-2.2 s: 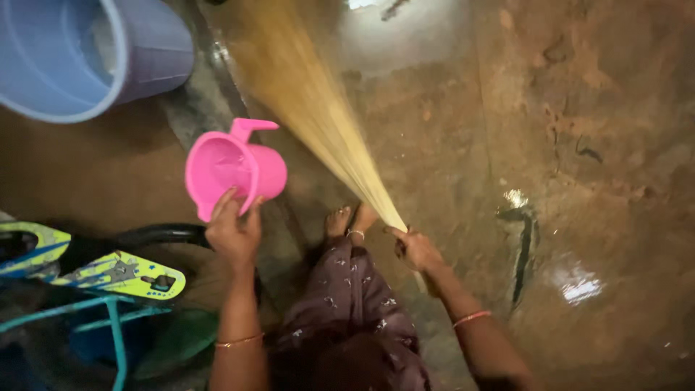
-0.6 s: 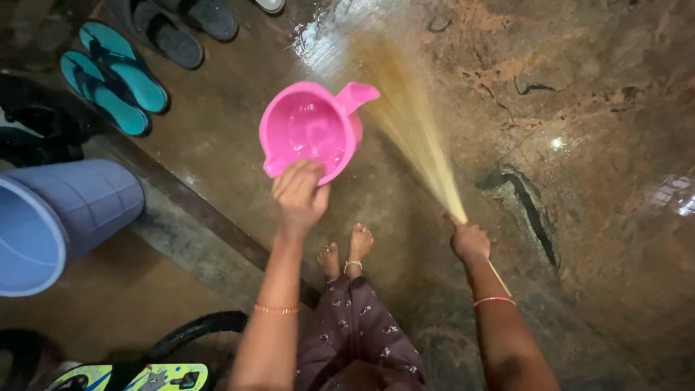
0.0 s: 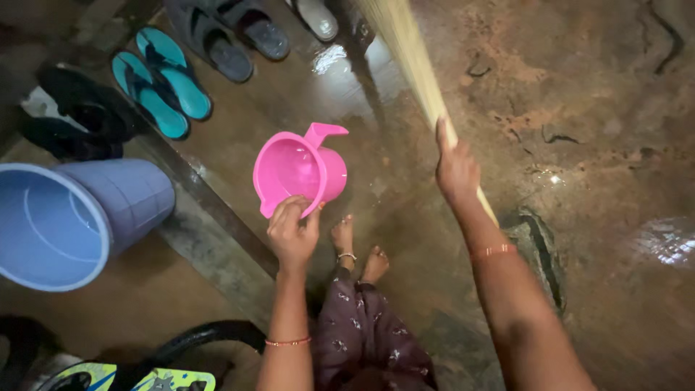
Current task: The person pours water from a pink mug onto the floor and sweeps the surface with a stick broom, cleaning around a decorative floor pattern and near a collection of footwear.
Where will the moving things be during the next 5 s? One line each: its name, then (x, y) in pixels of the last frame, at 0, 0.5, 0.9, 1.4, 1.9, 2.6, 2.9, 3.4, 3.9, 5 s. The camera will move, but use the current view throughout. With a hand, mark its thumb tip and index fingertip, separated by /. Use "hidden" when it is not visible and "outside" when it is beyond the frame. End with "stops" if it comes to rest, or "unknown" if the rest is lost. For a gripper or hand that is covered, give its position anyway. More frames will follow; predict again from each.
pink plastic mug: (299, 174) (279, 153) (297, 148) (306, 148) (317, 154) (352, 208) (372, 209) (382, 206) (342, 198) (404, 116)
stick broom: (426, 87) (402, 112) (374, 207) (408, 183) (472, 146) (442, 206) (476, 243) (446, 210) (389, 252) (449, 193)
left hand: (317, 201)/(309, 201) (299, 184)/(289, 186) (314, 177)/(307, 177) (320, 179)/(313, 178) (329, 186)/(324, 185) (357, 240)/(353, 241) (371, 245)/(371, 243) (381, 238)/(381, 237) (351, 232)/(348, 232) (396, 163)/(396, 160)
right hand: (449, 157)/(443, 119) (426, 193)/(427, 154) (425, 263)/(422, 254) (450, 262)/(444, 249) (455, 223)/(454, 208) (456, 287)/(456, 282) (495, 307)/(505, 315) (466, 284)/(460, 261) (336, 268)/(353, 274) (401, 175)/(401, 178)

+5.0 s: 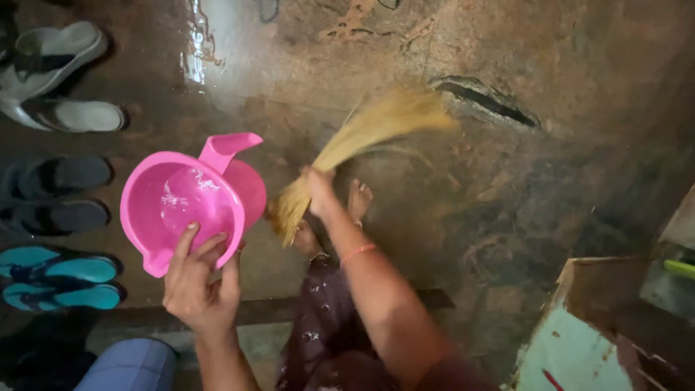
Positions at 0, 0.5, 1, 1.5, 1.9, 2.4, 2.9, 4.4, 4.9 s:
pink plastic mug: (192, 206) (269, 162) (355, 112) (398, 28) outside outside (482, 20) (422, 24) (390, 20)
stick broom: (353, 141) (438, 154) (492, 76) (459, 45) (516, 63) outside (433, 30) outside outside
left hand: (231, 245)/(223, 250) (297, 204)/(293, 206) (380, 149)/(374, 154) (420, 70)/(414, 75) (429, 20)/(428, 19) outside/(469, 3) (511, 36)/(509, 38) (448, 32)/(446, 29) (421, 28)/(418, 27)
right hand: (301, 168)/(305, 166) (400, 160)/(409, 156) (440, 143)/(462, 133) (436, 108)/(449, 93) (476, 75)/(469, 81) (502, 34)/(503, 32) (523, 81)/(507, 68) (509, 44)/(491, 33) outside

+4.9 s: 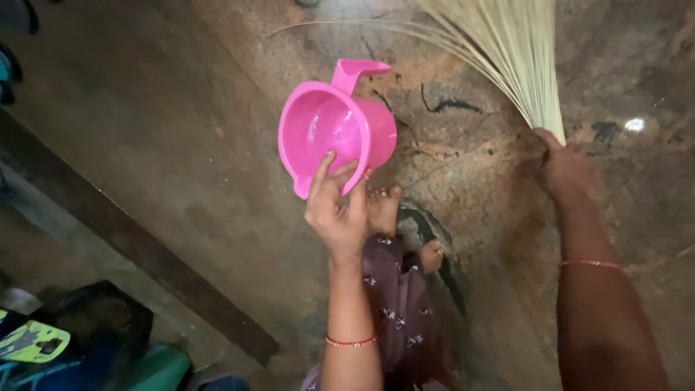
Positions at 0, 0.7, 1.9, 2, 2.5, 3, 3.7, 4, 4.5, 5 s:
pink plastic mug: (336, 136) (318, 109) (362, 70) (375, 67) (414, 55) (349, 43) outside outside outside outside
stick broom: (530, 81) (537, 7) (465, 113) (541, 71) outside outside outside outside outside outside
left hand: (360, 173)/(355, 171) (343, 143)/(339, 140) (388, 109)/(379, 113) (399, 110)/(390, 112) (429, 102)/(424, 99) (374, 88)/(369, 86) outside/(287, 2) outside outside outside
right hand: (541, 163)/(537, 133) (501, 87)/(512, 51) (516, 174)/(521, 185) (575, 162)/(574, 172) (503, 112)/(500, 81) (499, 79)/(523, 37) (611, 54)/(613, 21) (434, 87)/(417, 49) outside outside

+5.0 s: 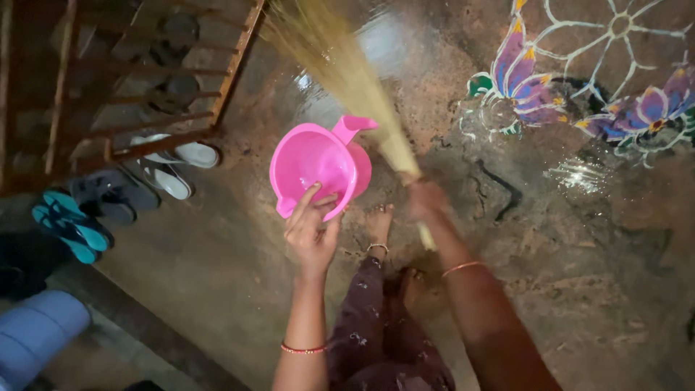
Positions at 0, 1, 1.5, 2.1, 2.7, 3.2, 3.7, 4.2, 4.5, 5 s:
pink plastic mug: (319, 169) (381, 81) (426, 74) (443, 80) outside outside outside outside outside outside
stick broom: (371, 114) (526, 48) (432, 136) (566, 95) (666, 74) outside outside outside (648, 14) (646, 85)
left hand: (335, 206)/(330, 210) (395, 128)/(389, 130) (437, 124)/(432, 124) (455, 127)/(448, 127) (487, 27)/(479, 25) outside outside outside outside (527, 57)/(524, 55)
right hand: (406, 194)/(410, 183) (505, 134)/(506, 118) (458, 213)/(457, 188) (499, 187)/(511, 164) (559, 150)/(575, 127) (551, 92)/(553, 67) (519, 7)/outside (634, 68)/(656, 41) (556, 79)/(574, 55) (546, 169)/(577, 139)

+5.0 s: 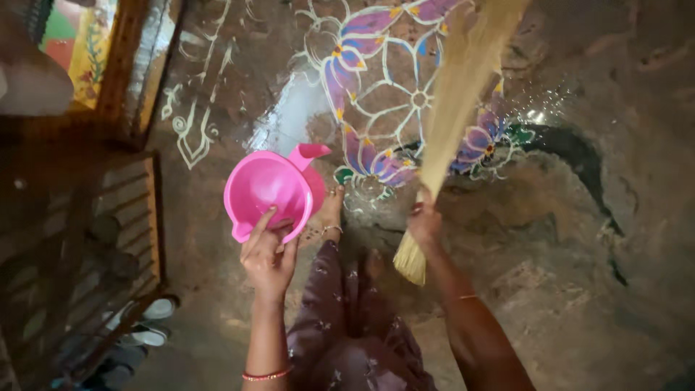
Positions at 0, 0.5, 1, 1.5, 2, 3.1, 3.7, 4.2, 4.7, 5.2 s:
pink plastic mug: (274, 193) (300, 278) (284, 307) (262, 358) (294, 378) (277, 383) (346, 355) (401, 370) (423, 385) outside
stick broom: (451, 130) (497, 190) (324, 238) (456, 263) (426, 304) (440, 351) (477, 314) (464, 303) (441, 332) outside
left hand: (293, 230)/(287, 235) (320, 307)/(312, 312) (303, 329)/(296, 338) (277, 377)/(271, 386) outside outside (342, 385)/(337, 386) outside outside outside
right hand: (415, 214)/(425, 185) (463, 257)/(473, 236) (375, 319)/(362, 302) (430, 332)/(439, 326) (440, 370)/(447, 350) (368, 348)/(387, 343) (428, 327)/(443, 321) (414, 331)/(425, 321) outside/(448, 379) outside

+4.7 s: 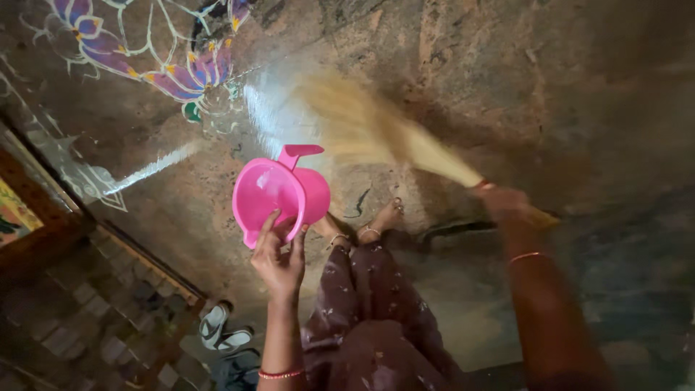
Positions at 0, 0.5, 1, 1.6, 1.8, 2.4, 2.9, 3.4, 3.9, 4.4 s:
pink plastic mug: (279, 199) (355, 164) (375, 96) (418, 51) (426, 54) (464, 107) (548, 170) (583, 134) (661, 78) (681, 81)
stick broom: (424, 152) (553, 184) (475, 44) (516, 57) (541, 76) (549, 83) (640, 179) (611, 104) outside (640, 31)
left hand: (302, 223)/(291, 227) (367, 193)/(353, 200) (386, 131)/(375, 131) (422, 94)/(413, 93) (432, 98)/(425, 95) (461, 147)/(457, 151) (536, 205)/(541, 202) (575, 170)/(581, 167) (656, 123)/(668, 116) (682, 123)/(691, 119)
right hand: (490, 199)/(474, 189) (480, 218)/(500, 210) (435, 146)/(445, 131) (461, 135)/(473, 118) (486, 163)/(501, 150) (507, 157)/(520, 136) (565, 251)/(575, 245) (546, 162)/(567, 157) (636, 184)/(645, 185) (631, 143)/(647, 130)

